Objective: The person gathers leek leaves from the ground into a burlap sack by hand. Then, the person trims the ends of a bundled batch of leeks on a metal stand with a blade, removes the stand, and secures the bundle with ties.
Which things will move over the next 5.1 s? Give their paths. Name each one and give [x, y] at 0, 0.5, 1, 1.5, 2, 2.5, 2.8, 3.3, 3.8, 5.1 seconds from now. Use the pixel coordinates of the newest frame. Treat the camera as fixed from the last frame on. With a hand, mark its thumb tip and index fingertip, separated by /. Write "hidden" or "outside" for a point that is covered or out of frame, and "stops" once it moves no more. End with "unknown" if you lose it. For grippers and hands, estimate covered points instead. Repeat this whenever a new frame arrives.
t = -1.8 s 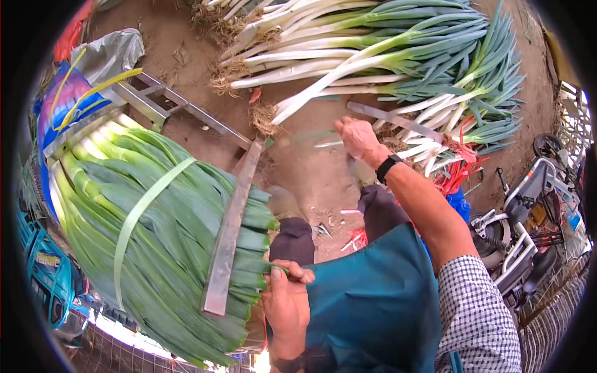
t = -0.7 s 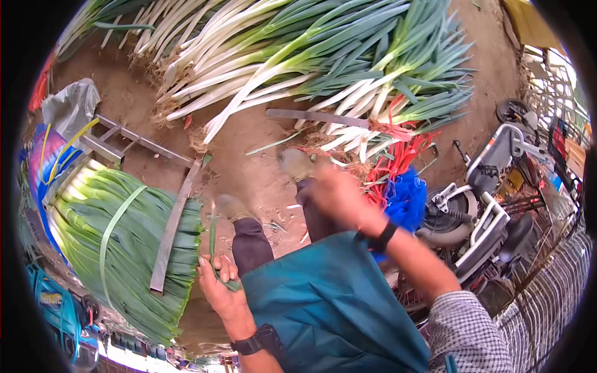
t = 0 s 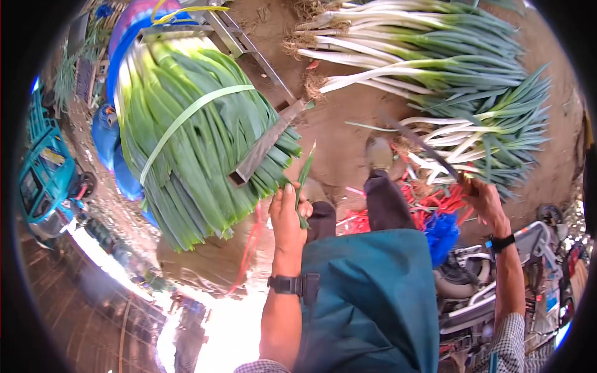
long knife with red handle: [431, 152] [257, 241] [207, 248] [218, 287] [223, 305] [201, 289] [171, 296] [165, 290] [161, 287] hidden
burlap sack with red drawstring: [210, 256] [210, 256] [210, 256] [210, 256] [210, 256] [195, 264] [191, 269] [197, 255] stops
handful of green leek leaf scraps: [302, 185] [283, 194] [279, 191] [202, 273] [179, 299] hidden hidden hidden hidden hidden
left hand: [288, 187]/[296, 187] [287, 187]/[296, 191] [280, 191]/[289, 194] [249, 279]/[252, 277] [188, 306]/[185, 303] [191, 272]/[192, 267] [188, 273]/[185, 270] [213, 300]/[209, 295] [196, 309]/[193, 295] [108, 218]/[109, 210]
right hand: [468, 195]/[472, 190] [326, 281]/[325, 276] [223, 268]/[223, 266] [348, 297]/[339, 297] [257, 326]/[252, 323] [232, 329]/[227, 323] [189, 310]/[187, 309] [199, 293]/[196, 287] [200, 305]/[205, 301] [201, 301]/[204, 300]

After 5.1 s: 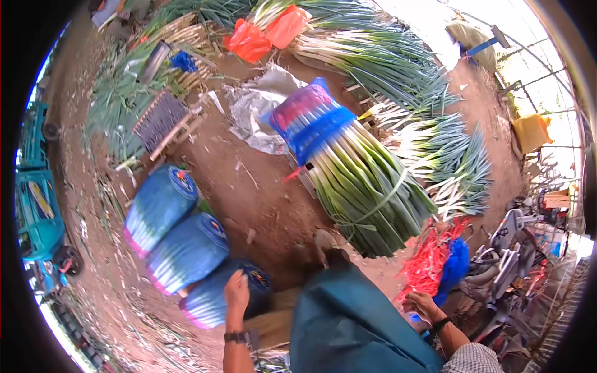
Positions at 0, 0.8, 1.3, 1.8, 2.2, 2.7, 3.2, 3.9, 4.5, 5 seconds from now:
left hand: [247, 278]/[243, 271] [334, 181]/[323, 162] [311, 149]/[311, 149] [327, 133]/[325, 128] [338, 130]/[333, 129] [322, 116]/[323, 119] [332, 122]/[329, 120] [329, 111]/[328, 111] [322, 106]/[320, 107] [326, 109]/[319, 112]
right hand: [410, 295]/[406, 299] [370, 292]/[366, 295] [299, 306]/[290, 309] [286, 313]/[282, 315] [304, 316]/[295, 317] [281, 312]/[274, 312] [286, 306]/[279, 306] [334, 137]/[330, 138] [335, 130]/[333, 133] [313, 117]/[320, 110]

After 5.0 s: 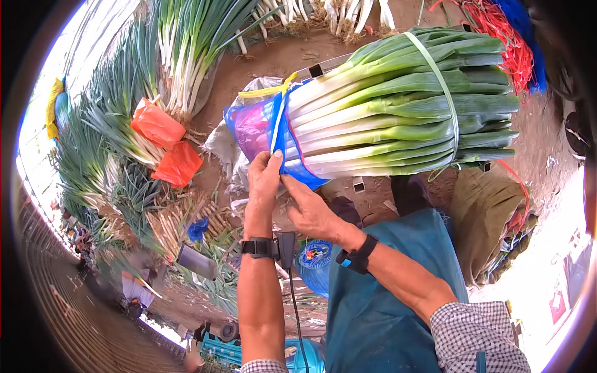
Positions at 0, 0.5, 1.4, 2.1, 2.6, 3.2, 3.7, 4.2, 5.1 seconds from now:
tied leek bundle with blue and pink mesh cover: [373, 114] [368, 112] [375, 111] [373, 111] [375, 111] [392, 98] [390, 103] [401, 102] [390, 105]
metal frame stand: [322, 69] [322, 69] [322, 69] [322, 69] [322, 69] [322, 69] [322, 69] [322, 69] [423, 47]
left hand: [278, 152]/[281, 157] [270, 151]/[278, 156] [354, 172]/[349, 169] [343, 204]/[324, 190] [339, 155]/[335, 145] [352, 150]/[351, 139] [334, 124]/[330, 129] [337, 124]/[317, 128] [335, 124]/[329, 131]
right hand: [293, 197]/[282, 177] [291, 149]/[291, 149] [369, 122]/[366, 124] [324, 170]/[325, 166] [349, 137]/[342, 133] [357, 156]/[357, 154] [420, 224]/[412, 218] [488, 111]/[481, 117] [445, 83]/[431, 90]

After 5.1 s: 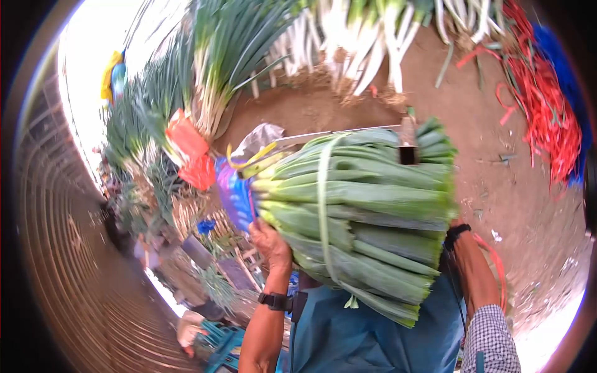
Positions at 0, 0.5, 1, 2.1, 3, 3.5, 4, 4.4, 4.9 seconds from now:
tied leek bundle with blue and pink mesh cover: [331, 205] [294, 217] [273, 225] [209, 214] [171, 216] [188, 191] [164, 191] [171, 184] [162, 187]
metal frame stand: [396, 140] [162, 257] [129, 246] [134, 218] [88, 240] [218, 202] [108, 217] [114, 208] [155, 196]
left hand: [258, 221]/[259, 221] [214, 236]/[210, 232] [198, 231]/[204, 222] [186, 208]/[195, 207] [136, 226]/[141, 216] [140, 215]/[142, 208] [143, 196]/[147, 190] [155, 185]/[161, 182] [134, 218]/[137, 210]
right hand: [429, 181]/[413, 183] [368, 246]/[363, 234] [307, 264]/[307, 252] [193, 249]/[209, 233] [147, 239]/[160, 232] [132, 244]/[139, 233] [127, 228]/[129, 228] [127, 220]/[129, 220] [134, 212]/[138, 212]

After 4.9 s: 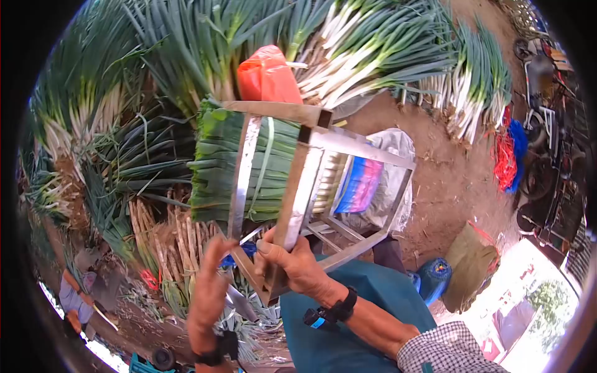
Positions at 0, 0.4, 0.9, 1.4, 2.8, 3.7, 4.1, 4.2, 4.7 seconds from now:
tied leek bundle with blue and pink mesh cover: [280, 173] [298, 174] stops
metal frame stand: [317, 191] [311, 200] [294, 209] [299, 202] [490, 214] [521, 187] [521, 173] [524, 173] [517, 184]
left hand: [226, 268]/[218, 237] [286, 266]/[276, 255] [282, 231]/[271, 223] [254, 244]/[242, 240] [538, 273]/[538, 265] [555, 221]/[553, 217] [550, 214]/[549, 208] [551, 215]/[550, 208] [537, 228]/[536, 220]
right hand: [259, 244]/[259, 242] [372, 218]/[368, 216] [313, 191]/[312, 190] [299, 182]/[300, 182] [507, 286]/[504, 284] [564, 219]/[557, 212] [557, 210]/[553, 205] [556, 211]/[553, 207] [545, 198]/[541, 199]

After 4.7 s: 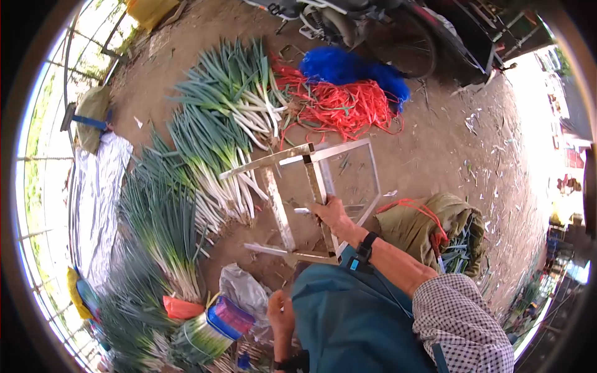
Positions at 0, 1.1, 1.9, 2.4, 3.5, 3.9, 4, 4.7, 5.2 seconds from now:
metal frame stand: [303, 200] [314, 194] [345, 160] [346, 171] [327, 175] stops
left hand: [289, 301]/[281, 293] [294, 258]/[298, 255] [373, 214]/[367, 211] [416, 207]/[403, 204] [313, 295]/[320, 281] [269, 358]/[271, 336] [273, 345]/[275, 321] [295, 369]/[293, 359] [341, 349]/[344, 348]
right hand: [308, 204]/[313, 206] [339, 152]/[341, 153] [325, 130]/[310, 102] [328, 126]/[334, 119] [463, 129]/[462, 127] [334, 256]/[333, 250] [298, 317]/[291, 314] [290, 288]/[285, 277] [222, 290]/[224, 282]

